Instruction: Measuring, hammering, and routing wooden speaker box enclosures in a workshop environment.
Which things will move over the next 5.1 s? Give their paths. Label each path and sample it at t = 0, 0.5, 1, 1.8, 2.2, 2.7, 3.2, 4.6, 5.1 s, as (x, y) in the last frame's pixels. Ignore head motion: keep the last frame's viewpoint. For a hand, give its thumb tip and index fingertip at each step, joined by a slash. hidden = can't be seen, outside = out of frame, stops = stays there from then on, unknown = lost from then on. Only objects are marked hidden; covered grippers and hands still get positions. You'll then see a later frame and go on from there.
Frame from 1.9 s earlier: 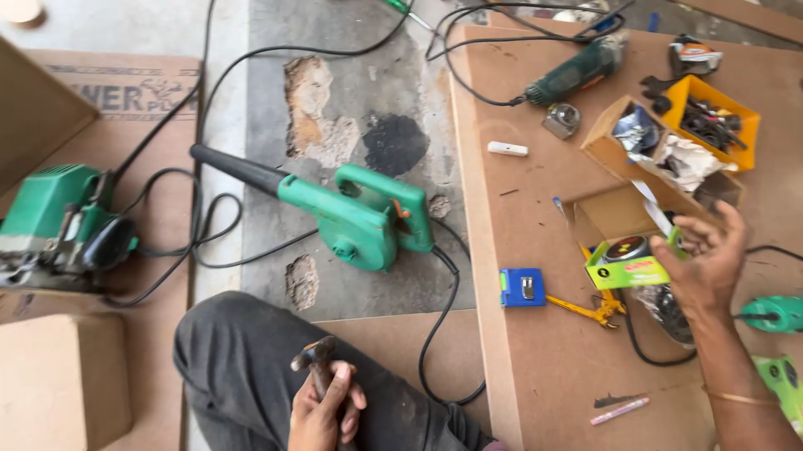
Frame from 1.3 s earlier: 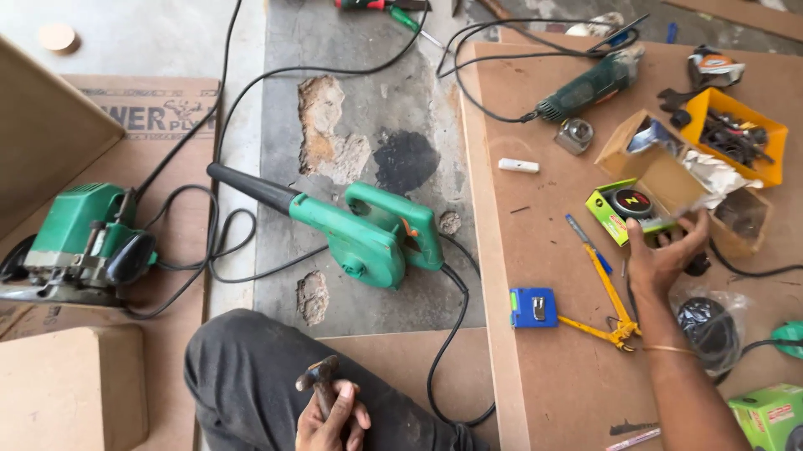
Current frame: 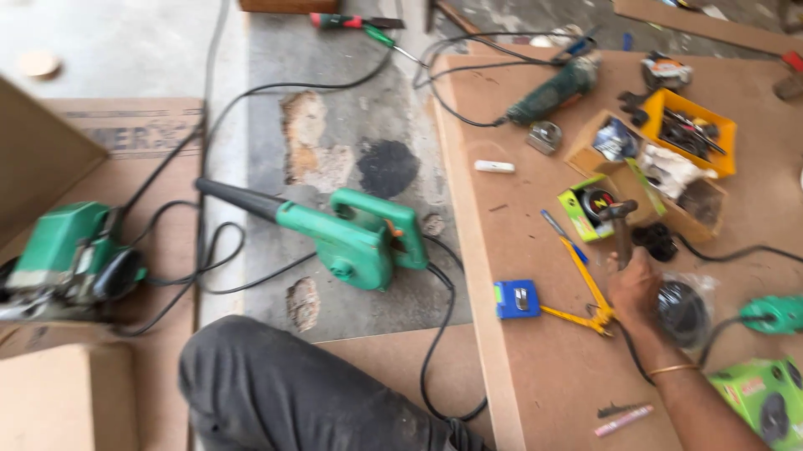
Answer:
ball-peen hammer: (622, 236) hidden hidden outside outside outside outside (183, 450) (211, 430)
right hand: (608, 257)/(627, 259) (438, 370)/(442, 353) unknown

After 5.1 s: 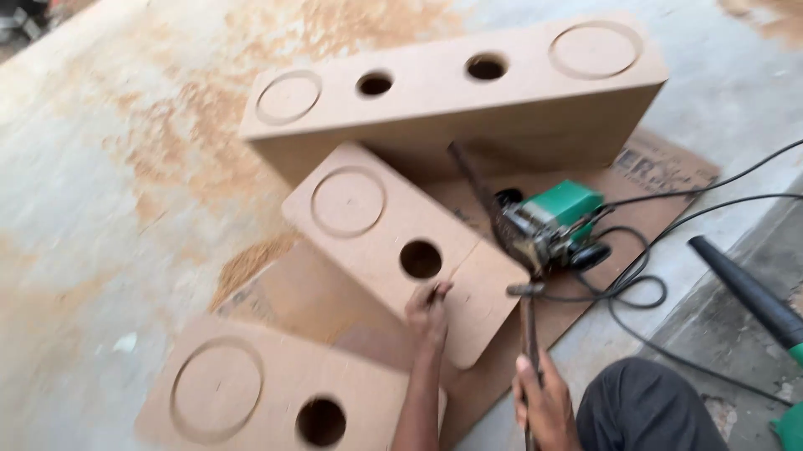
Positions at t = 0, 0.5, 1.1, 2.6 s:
ball-peen hammer: (531, 341) (508, 348) (467, 398) (473, 379)
left hand: (445, 288)/(450, 284) (365, 422)/(374, 415) (381, 418)/(389, 417) (389, 434)/(393, 434)
right hand: (520, 360)/(518, 348) (499, 374)/(492, 355) (462, 446)/(454, 402) (461, 418)/(471, 410)

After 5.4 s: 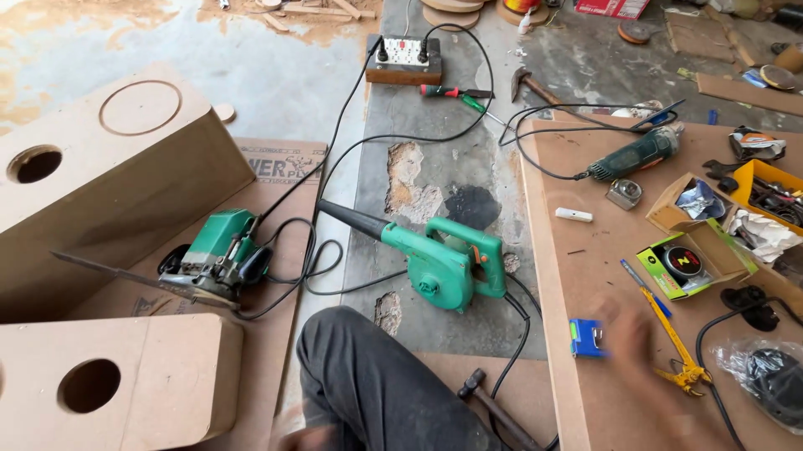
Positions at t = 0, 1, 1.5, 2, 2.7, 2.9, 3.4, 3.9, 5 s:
ball-peen hammer: (494, 408) hidden hidden hidden outside outside outside outside hidden
right hand: (584, 315)/(597, 313) (488, 431)/(479, 413) unknown

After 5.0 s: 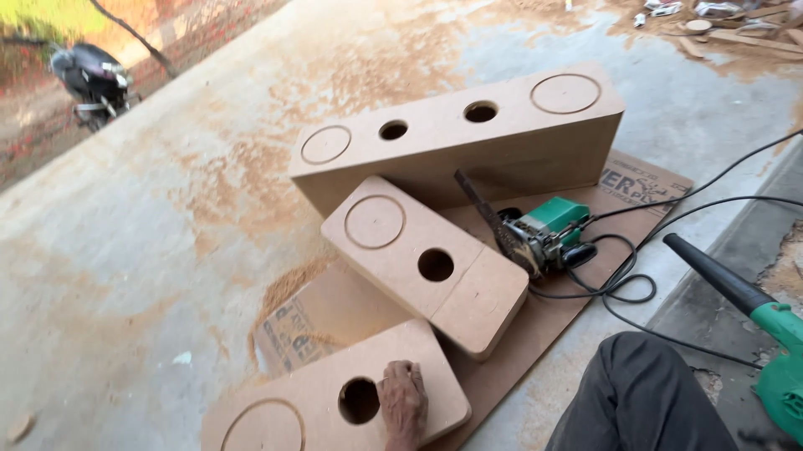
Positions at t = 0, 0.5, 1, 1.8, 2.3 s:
small MDF speaker enclosure with seam line: (427, 262) (423, 256) (408, 236) (317, 318) (318, 320)
small MDF speaker enclosure: (339, 403) (339, 403) (339, 403) (339, 403) (390, 376)
green router with metal circle jig: (546, 238) (546, 238) (546, 238) (560, 217) (524, 248)
left hand: (416, 364)/(412, 365) (426, 290)/(418, 281) (407, 273)/(399, 280) (337, 333)/(329, 334) (377, 360)/(353, 357)

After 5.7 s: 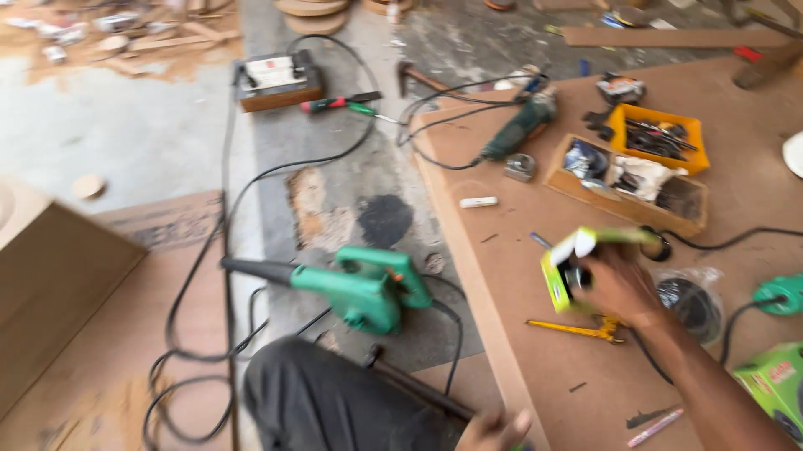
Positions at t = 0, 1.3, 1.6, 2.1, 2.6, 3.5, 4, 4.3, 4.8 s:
open green carton with tweeter: (580, 266) (561, 393) (561, 393) (561, 393) (561, 361) (576, 351) (576, 351) (576, 351) hidden
left hand: (533, 404)/(522, 408) (485, 439)/(490, 442) outside outside (518, 374)/(528, 373) (525, 348)/(523, 341) (525, 359)/(524, 352) (462, 430)/(450, 399) outside
right hand: (574, 294)/(572, 260) outside/(544, 429) outside outside outside (585, 438)/outside outside unknown

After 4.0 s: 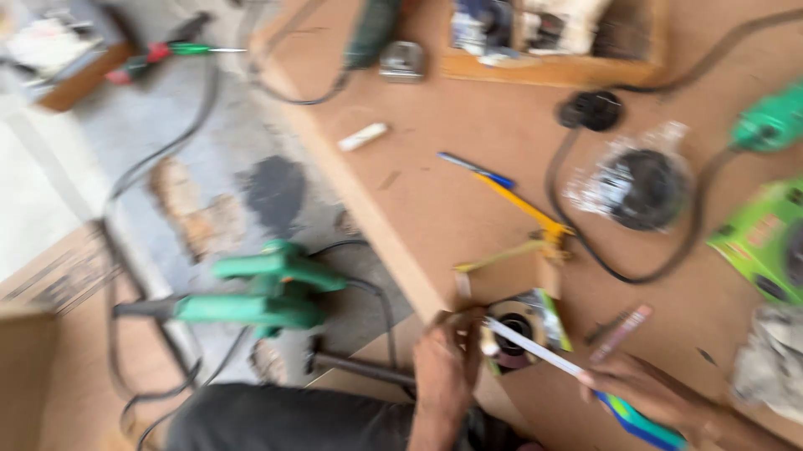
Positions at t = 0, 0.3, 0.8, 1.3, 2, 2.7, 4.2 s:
blue tape measure: (642, 423) outside outside outside outside outside outside
left hand: (480, 328)/(479, 318) (426, 437)/(411, 400) outside outside outside outside outside

